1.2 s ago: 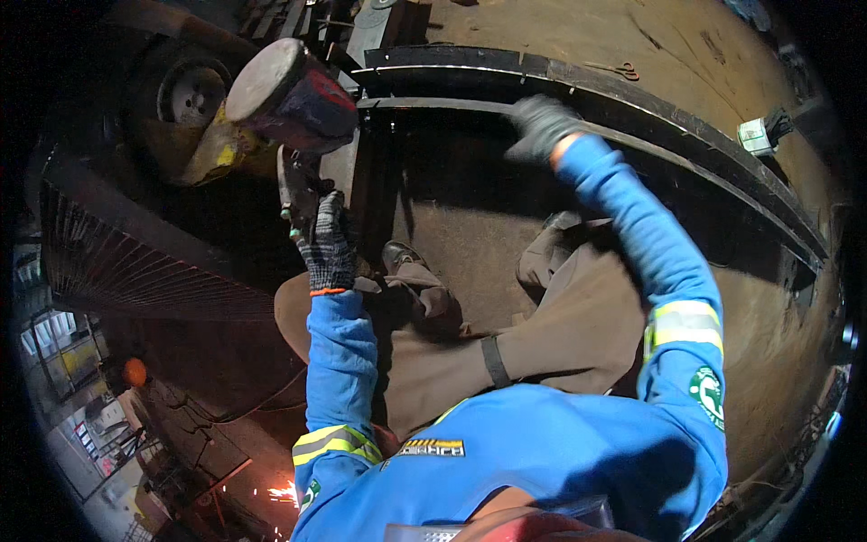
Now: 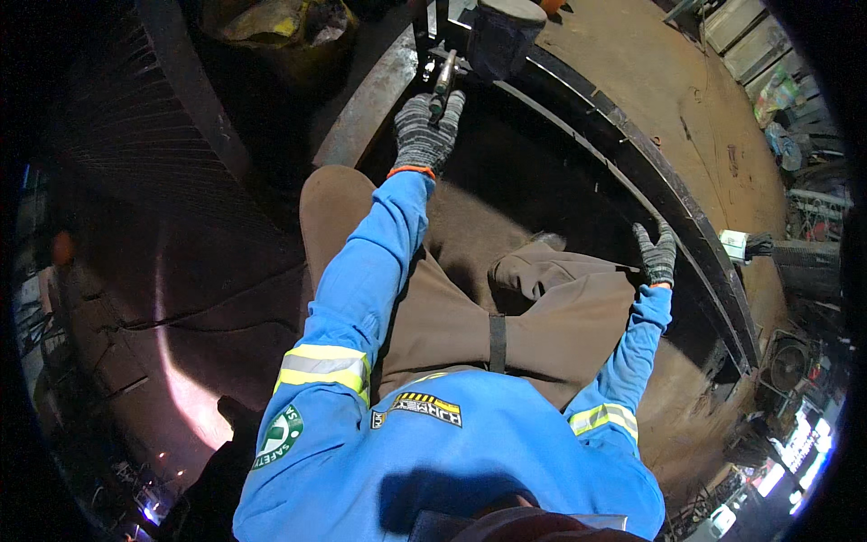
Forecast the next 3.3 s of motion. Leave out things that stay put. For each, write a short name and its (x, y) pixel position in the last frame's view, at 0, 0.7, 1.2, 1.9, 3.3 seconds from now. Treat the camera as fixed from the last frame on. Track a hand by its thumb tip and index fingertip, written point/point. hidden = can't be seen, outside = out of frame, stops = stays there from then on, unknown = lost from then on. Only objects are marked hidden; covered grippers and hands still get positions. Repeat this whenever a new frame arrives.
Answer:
paint spray gun with dark cup: (482, 51) (611, 176) (551, 105) (467, 48) (520, 70)
left hand: (457, 97)/(441, 109) (564, 186)/(548, 169) (504, 146)/(488, 135) (445, 101)/(429, 103) (497, 117)/(477, 120)
right hand: (633, 229)/(649, 214) (624, 225)/(631, 217) (617, 230)/(626, 222) (612, 228)/(621, 217) (583, 253)/(593, 239)

